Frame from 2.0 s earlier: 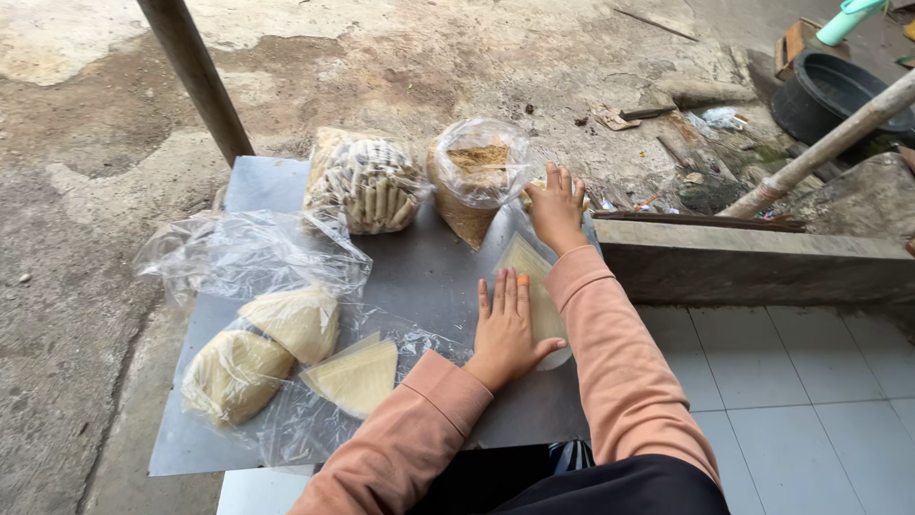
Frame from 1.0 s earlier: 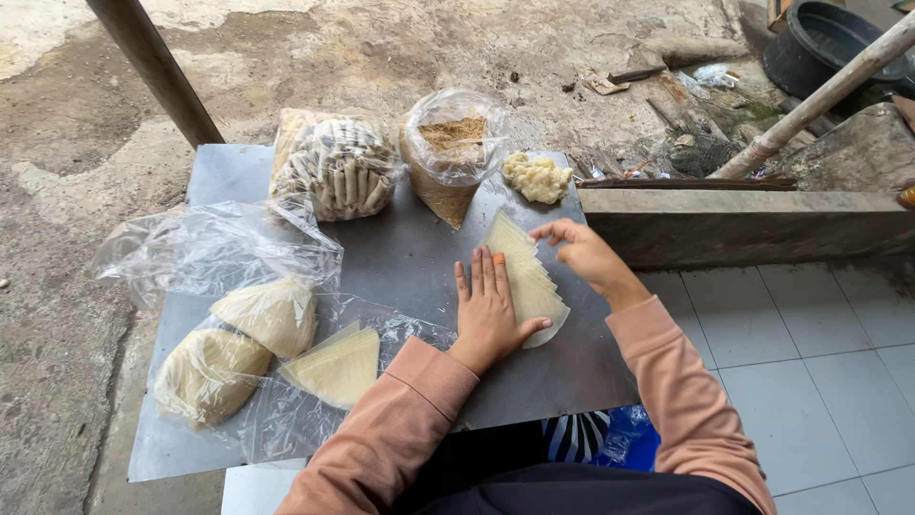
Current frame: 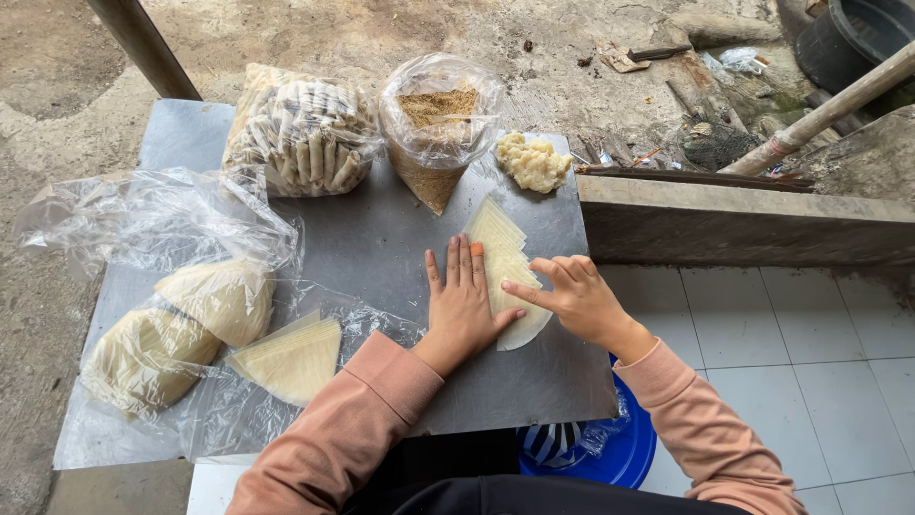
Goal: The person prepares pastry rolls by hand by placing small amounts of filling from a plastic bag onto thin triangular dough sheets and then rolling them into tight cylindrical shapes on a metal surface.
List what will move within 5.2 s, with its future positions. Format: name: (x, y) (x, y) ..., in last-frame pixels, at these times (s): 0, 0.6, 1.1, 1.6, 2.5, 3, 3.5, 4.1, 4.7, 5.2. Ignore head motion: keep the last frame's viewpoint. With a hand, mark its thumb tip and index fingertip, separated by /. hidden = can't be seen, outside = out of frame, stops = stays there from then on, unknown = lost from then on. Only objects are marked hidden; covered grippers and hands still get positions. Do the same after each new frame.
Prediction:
left hand: (525, 309)/(471, 242) (528, 310)/(471, 241) (529, 309)/(472, 241) (531, 308)/(473, 242) (529, 310)/(473, 242) (528, 310)/(472, 242) (530, 310)/(474, 240) (529, 310)/(474, 242) (525, 329)/(470, 240) (512, 334)/(471, 242)
right hand: (549, 290)/(505, 285) (541, 264)/(500, 268) (535, 222)/(491, 224) (522, 153)/(507, 143) (528, 177)/(510, 176) (539, 234)/(498, 220) (529, 228)/(488, 217) (531, 202)/(495, 187) (579, 289)/(534, 284) (563, 324)/(542, 298)

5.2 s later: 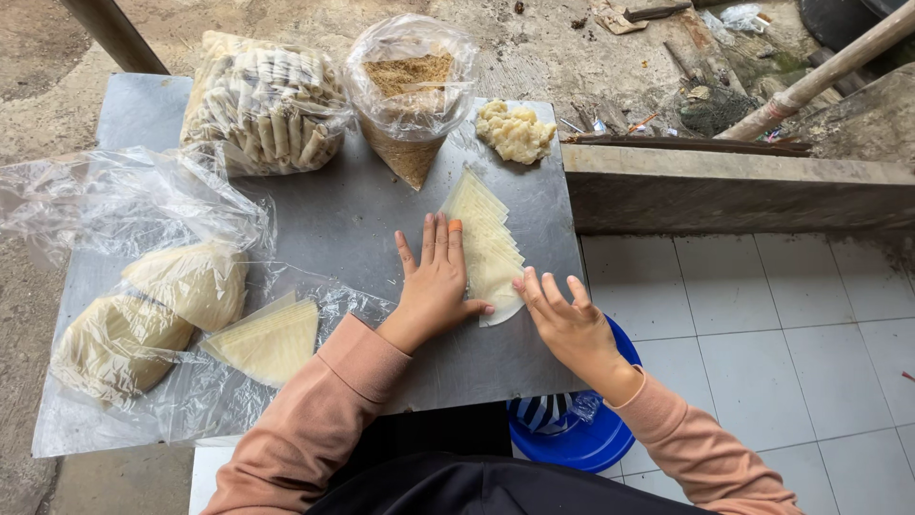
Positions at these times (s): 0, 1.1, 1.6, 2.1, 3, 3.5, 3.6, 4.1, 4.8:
triangular dough sheet: (500, 299) (510, 221) (342, 245) (311, 251) stops
small clear plastic spoon: hidden hidden hidden (424, 82) (446, 73) (448, 81) (440, 81) (450, 114) (454, 164)
left hand: (492, 316)/(448, 224) (466, 296)/(470, 240) (344, 278)/(333, 247) (371, 264)/(377, 222) (412, 99)/(356, 74) (408, 150)/(355, 115) (399, 171)/(340, 124) (373, 258)/(353, 208) (358, 258)/(334, 208)
right hand: (541, 305)/(520, 280) (531, 192)/(529, 188) (391, 248)/(387, 223) (430, 80)/(429, 76) (479, 56)/(465, 69) (474, 58)/(463, 74) (470, 59)/(463, 77) (486, 97)/(469, 105) (514, 161)/(495, 161)

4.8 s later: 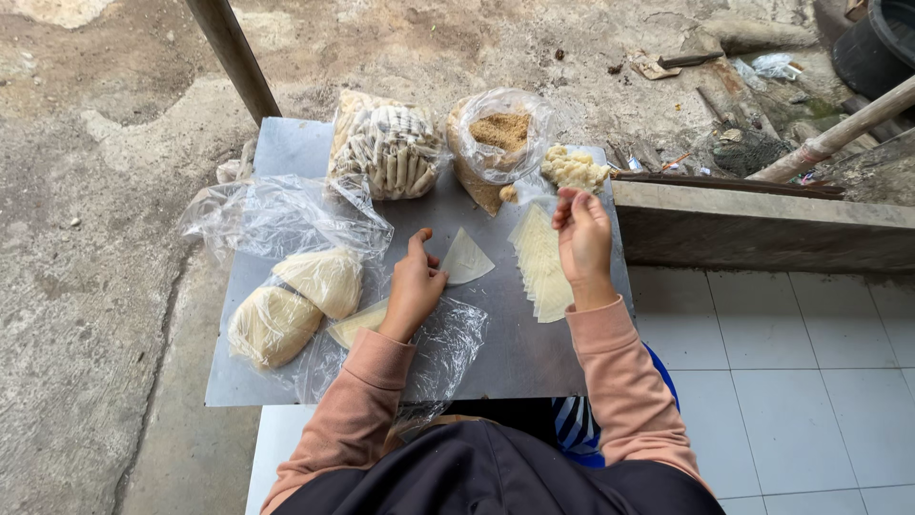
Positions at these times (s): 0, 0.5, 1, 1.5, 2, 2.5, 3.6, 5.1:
small clear plastic spoon: (528, 196) (473, 257) (501, 236) (516, 170) hidden hidden hidden hidden
left hand: (442, 272)/(425, 230) (440, 268)/(425, 230) (448, 269)/(429, 231) (430, 271)/(427, 230) (435, 273)/(429, 231) (451, 264)/(430, 221) (448, 261)/(432, 218) (464, 252)/(454, 226)
right hand: (580, 195)/(564, 195) (506, 243)/(493, 247) (535, 231)/(523, 233) (501, 184)/(523, 158) (507, 238)/(508, 234) (488, 262)/(494, 251) (471, 270)/(462, 264) (467, 252)/(475, 244)

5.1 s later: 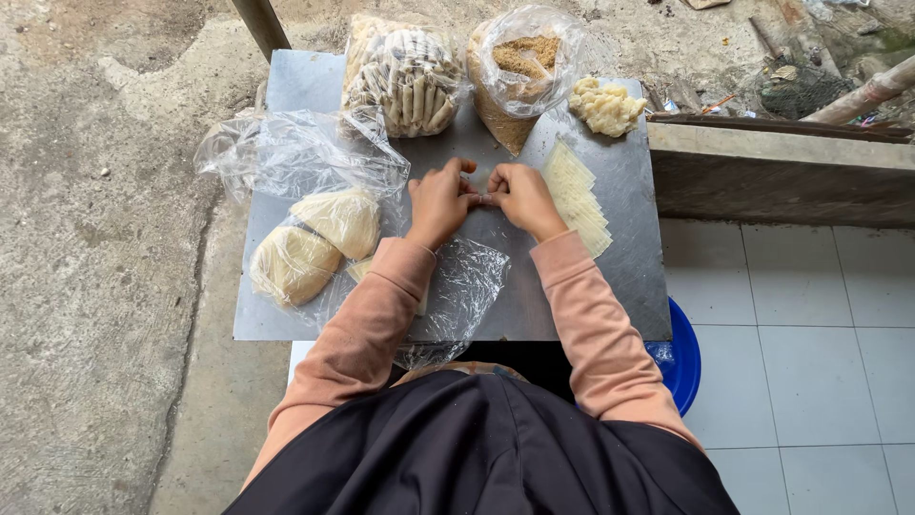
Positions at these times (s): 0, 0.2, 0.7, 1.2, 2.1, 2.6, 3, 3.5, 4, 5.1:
triangular dough sheet: (479, 193) (480, 195) (480, 191) (479, 181) (453, 165) (437, 155) stops
triangular dough sheet: (592, 240) (592, 240) (592, 240) (592, 240) (572, 244) (585, 219) (495, 191) (501, 205) stops
small clear plastic spoon: hidden hidden hidden hidden hidden hidden hidden (532, 70) (528, 41) (548, 162)
left hand: (481, 196)/(471, 169) (478, 199)/(477, 176) (472, 192)/(471, 172) (467, 170)/(448, 148) (449, 153)/(445, 133) (549, 244)/(561, 224) (471, 179)/(471, 171) (483, 205)/(472, 174) (482, 204)/(470, 171) (478, 211)/(470, 173)
right hand: (484, 197)/(493, 190) (486, 203)/(492, 198) (486, 197)/(490, 190) (479, 167)/(497, 159) (559, 264)/(568, 248) (604, 205)/(607, 202) (496, 187)/(497, 183) (531, 75)/(548, 67) (540, 25)/(536, 29) (601, 156)/(584, 157)

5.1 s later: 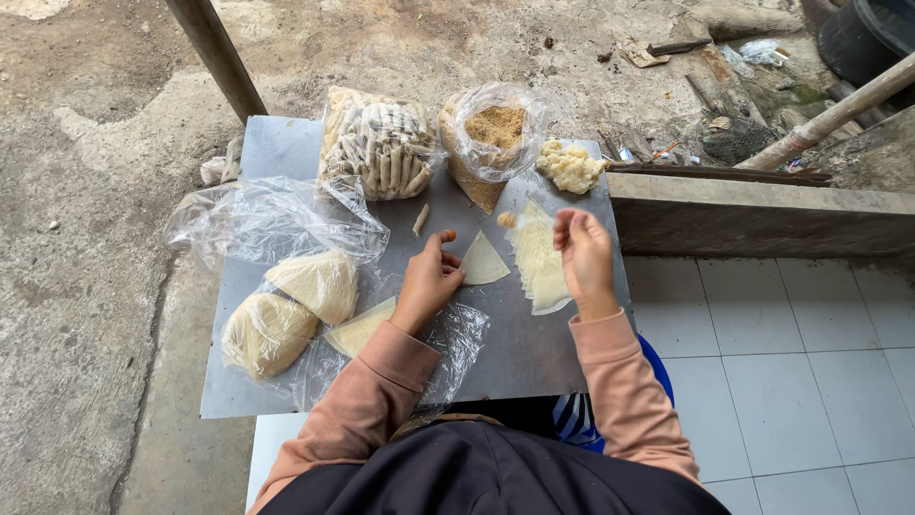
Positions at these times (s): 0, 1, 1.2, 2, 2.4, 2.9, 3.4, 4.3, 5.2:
small clear plastic spoon: (526, 220) (517, 262) (525, 251) hidden hidden hidden hidden hidden hidden
left hand: (461, 271)/(451, 234) (463, 268)/(452, 236) (456, 263)/(450, 235) (472, 268)/(457, 231) (474, 267)/(458, 231) (469, 266)/(465, 232) (472, 270)/(471, 250) (476, 259)/(465, 242) (472, 258)/(473, 239)
right hand: (576, 215)/(560, 216) (550, 256)/(538, 259) (569, 240)/(552, 242) (507, 256)/(515, 251) (502, 268)/(507, 268) (492, 275)/(481, 267) (483, 276)/(479, 267) (480, 261)/(486, 257) (485, 260)/(486, 252)

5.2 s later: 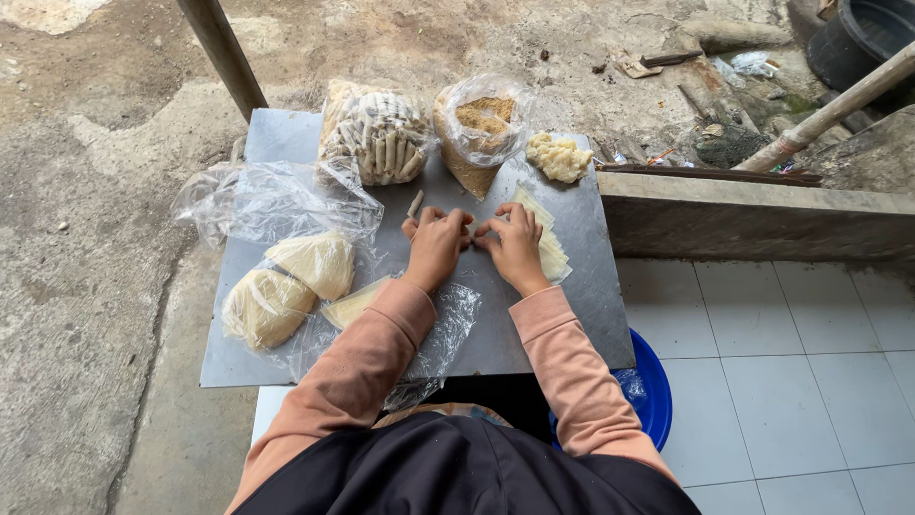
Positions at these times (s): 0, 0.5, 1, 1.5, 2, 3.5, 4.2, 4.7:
triangular dough sheet: (473, 236) (469, 232) (469, 221) (427, 207) (382, 192) stops
triangular dough sheet: (556, 265) (556, 265) (556, 265) (548, 265) (556, 260) (476, 234) stops
left hand: (467, 240)/(468, 221) (463, 226)/(439, 183) (471, 221)/(465, 191) (419, 217)/(399, 176) (529, 282)/(546, 254) (459, 239)/(444, 210) (460, 240)/(445, 213) (458, 250)/(448, 214)
right hand: (479, 243)/(480, 234) (472, 225)/(480, 211) (531, 226)/(539, 219) (537, 273)/(541, 271) (535, 283)/(538, 277) (496, 166)/(505, 159) (513, 94)/(509, 92) (536, 107)/(523, 111)

